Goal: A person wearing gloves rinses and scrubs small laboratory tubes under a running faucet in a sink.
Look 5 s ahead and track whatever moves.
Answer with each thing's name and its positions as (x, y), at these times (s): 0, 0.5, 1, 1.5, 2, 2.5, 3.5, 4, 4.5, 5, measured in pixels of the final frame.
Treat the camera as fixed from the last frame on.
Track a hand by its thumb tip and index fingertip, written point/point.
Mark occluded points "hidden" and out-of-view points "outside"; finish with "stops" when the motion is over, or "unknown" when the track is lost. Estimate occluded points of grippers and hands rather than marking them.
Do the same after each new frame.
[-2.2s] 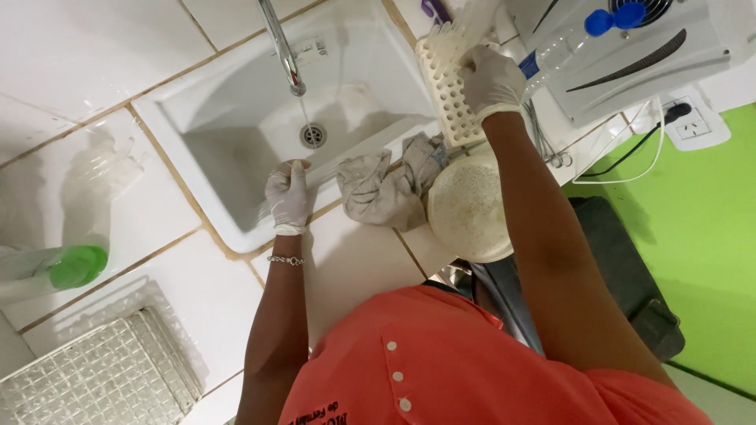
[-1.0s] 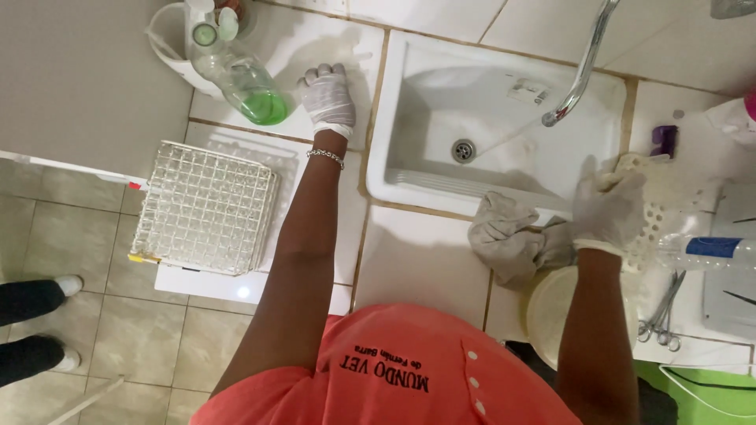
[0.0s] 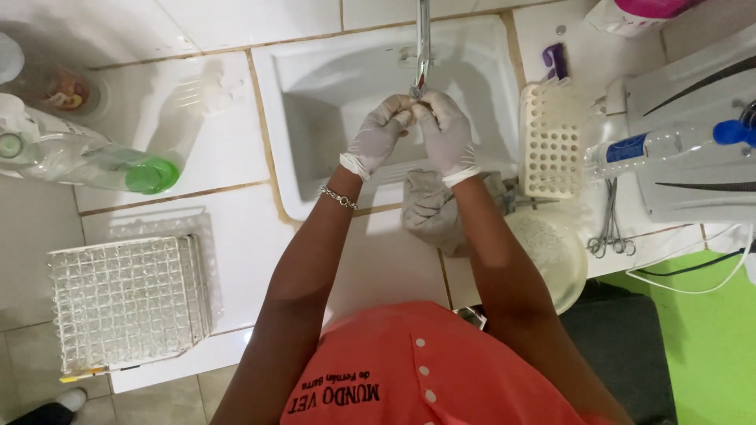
small clear test tube: (412, 106) (419, 110) (412, 112) (413, 110) (423, 114) (422, 112) (419, 109) (418, 107) (410, 122) (462, 136)
small white cleaning swab: (385, 104) (405, 105) hidden hidden hidden hidden hidden hidden hidden hidden
left hand: (409, 114)/(418, 105) (408, 103)/(406, 94) (414, 109)/(416, 95) (412, 101)/(411, 88) (414, 127)/(414, 119) (447, 138)/(463, 127) (370, 141)/(364, 137) (369, 140)/(364, 138) (372, 142)/(371, 141) (379, 148)/(382, 148)
right hand: (416, 105)/(414, 99) (426, 125)/(430, 119) (407, 134)/(410, 130) (414, 124)/(420, 116) (437, 111)/(437, 103) (456, 143)/(450, 141) (428, 110)/(422, 114) (426, 107)/(422, 117) (403, 129)/(407, 129) (463, 146)/(457, 147)

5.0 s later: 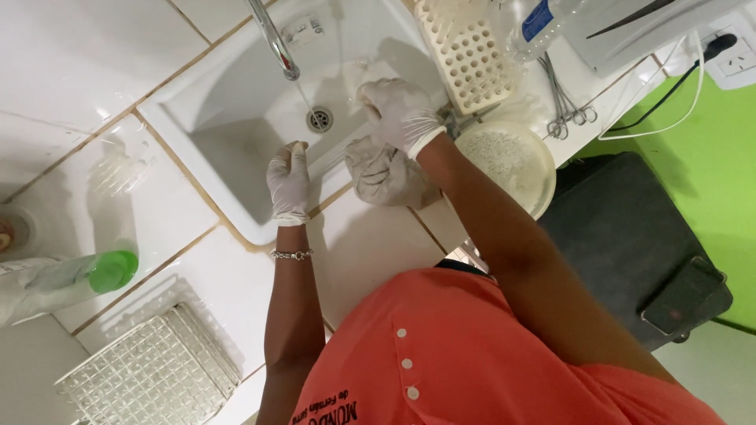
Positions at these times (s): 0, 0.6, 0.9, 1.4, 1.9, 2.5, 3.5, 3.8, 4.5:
small clear test tube: (366, 97) (444, 50) (488, 21) (478, 17) hidden hidden hidden hidden hidden
left hand: (299, 146)/(304, 144) (300, 148)/(306, 146) (300, 146)/(306, 145) (296, 148)/(302, 147) (291, 150)/(298, 149) (255, 160)/(264, 155) (266, 183)/(271, 175) (214, 161)/(223, 162) (158, 154)/(155, 144)
right hand: (372, 106)/(368, 109) (448, 46)/(440, 52) (494, 32)/(481, 32) (483, 23)/(475, 29) (457, 37)/(478, 15) (426, 22)/(438, 9) (289, 90)/(276, 80) (289, 142)/(285, 141) (291, 154)/(289, 153)

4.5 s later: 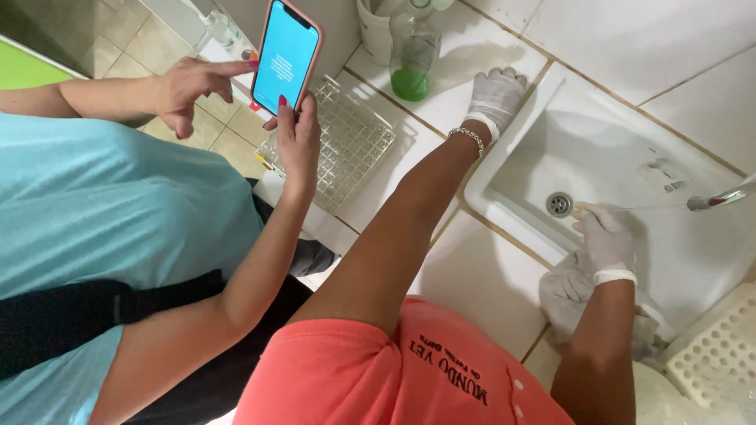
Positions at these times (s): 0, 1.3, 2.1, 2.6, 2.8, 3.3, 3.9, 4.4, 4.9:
small clear test tube: (502, 71) (653, 198) (651, 208) (656, 208) (654, 210) (650, 199) (651, 210) (649, 211) (646, 204)
left hand: (512, 87)/(518, 81) (608, 185)/(629, 174) (631, 218)/(642, 206) (650, 216)/(659, 204) (649, 218)/(650, 206) (655, 205)/(662, 197) (651, 210)/(665, 204) (621, 220)/(627, 214) (629, 199)/(635, 192)
right hand: (583, 213)/(575, 208) (665, 213)/(670, 194) (672, 203)/(690, 194) (672, 205)/(694, 197) (680, 208)/(706, 191) (649, 290)/(636, 251) (659, 219)/(653, 217) (653, 214)/(672, 207) (648, 219)/(662, 207)

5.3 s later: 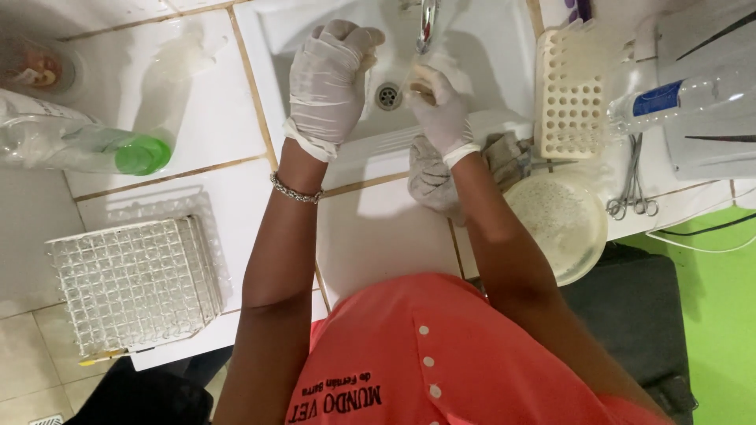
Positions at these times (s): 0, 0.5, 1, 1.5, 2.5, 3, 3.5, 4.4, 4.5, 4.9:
small clear test tube: (415, 67) (412, 68) (395, 63) (410, 73) (424, 77) (426, 107) (617, 103) (606, 119) (606, 115) hidden
left hand: (364, 60)/(380, 35) (368, 52)/(382, 33) (370, 67)/(368, 47) (400, 97)/(401, 86) (411, 118)/(400, 101) (407, 119)/(411, 108) (387, 116)/(387, 107) (387, 121)/(385, 116) (385, 123)/(384, 116) (341, 117)/(335, 102)
right hand: (410, 92)/(415, 67) (403, 99)/(401, 79) (403, 76)/(403, 59) (414, 73)/(410, 58) (416, 112)/(426, 73) (438, 104)/(441, 92) (614, 99)/(607, 97) (612, 104)/(601, 122) (614, 104)/(601, 125) (603, 95)/(605, 114)

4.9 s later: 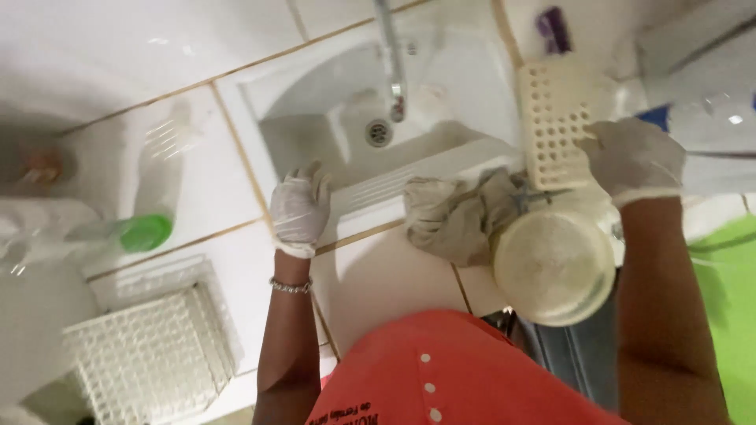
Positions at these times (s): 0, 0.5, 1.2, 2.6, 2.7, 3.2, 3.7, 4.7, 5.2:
small clear test tube: hidden (181, 152) (250, 133) (397, 126) (395, 125) (392, 127) (400, 124) (404, 131) (396, 130)
small white cleaning swab: hidden hidden (263, 130) hidden hidden hidden (383, 132) (365, 150) (357, 159)
left hand: (327, 177)/(319, 162) (202, 169)/(200, 154) (259, 138)/(256, 131) (400, 122)/(399, 106) (397, 123)/(397, 108) (398, 124)/(398, 110) (385, 147)/(385, 133) (384, 153)/(381, 132) (379, 157)/(376, 140)
right hand: (585, 134)/(590, 149) (442, 169)/(438, 155) (411, 178)/(410, 171) (407, 128)/(406, 133) (401, 126)/(404, 128) (400, 129)/(404, 133) (415, 120)/(419, 98) (415, 127)/(410, 128) (408, 126)/(401, 135)

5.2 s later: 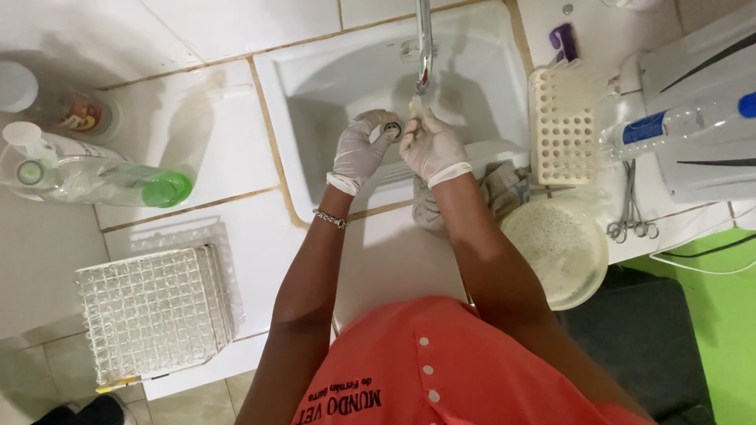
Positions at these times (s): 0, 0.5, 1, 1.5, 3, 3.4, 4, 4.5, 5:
small clear test tube: (416, 109) (415, 114) (454, 123) (479, 138) hidden hidden hidden hidden hidden
small clear test tube: hidden hidden hidden hidden hidden hidden (201, 61) (407, 98) (405, 92)
small white cleaning swab: (377, 132) (392, 125) (391, 142) (398, 148) (366, 147) (298, 110) (186, 48) hidden hidden
left hand: (397, 132)/(396, 116) (396, 136)/(393, 123) (401, 146)/(399, 132) (404, 153)/(404, 140) (372, 148)/(371, 138) (235, 117)/(226, 95) (227, 71)/(230, 72) (409, 105)/(412, 92) (406, 101)/(412, 90)
right hand: (427, 106)/(420, 114) (408, 114)/(412, 105) (449, 135)/(450, 132) (476, 145)/(479, 140) (589, 110)/(600, 105) (576, 97)/(584, 97) (483, 150)/(486, 142) (467, 197)/(469, 189) (462, 173)/(464, 160)

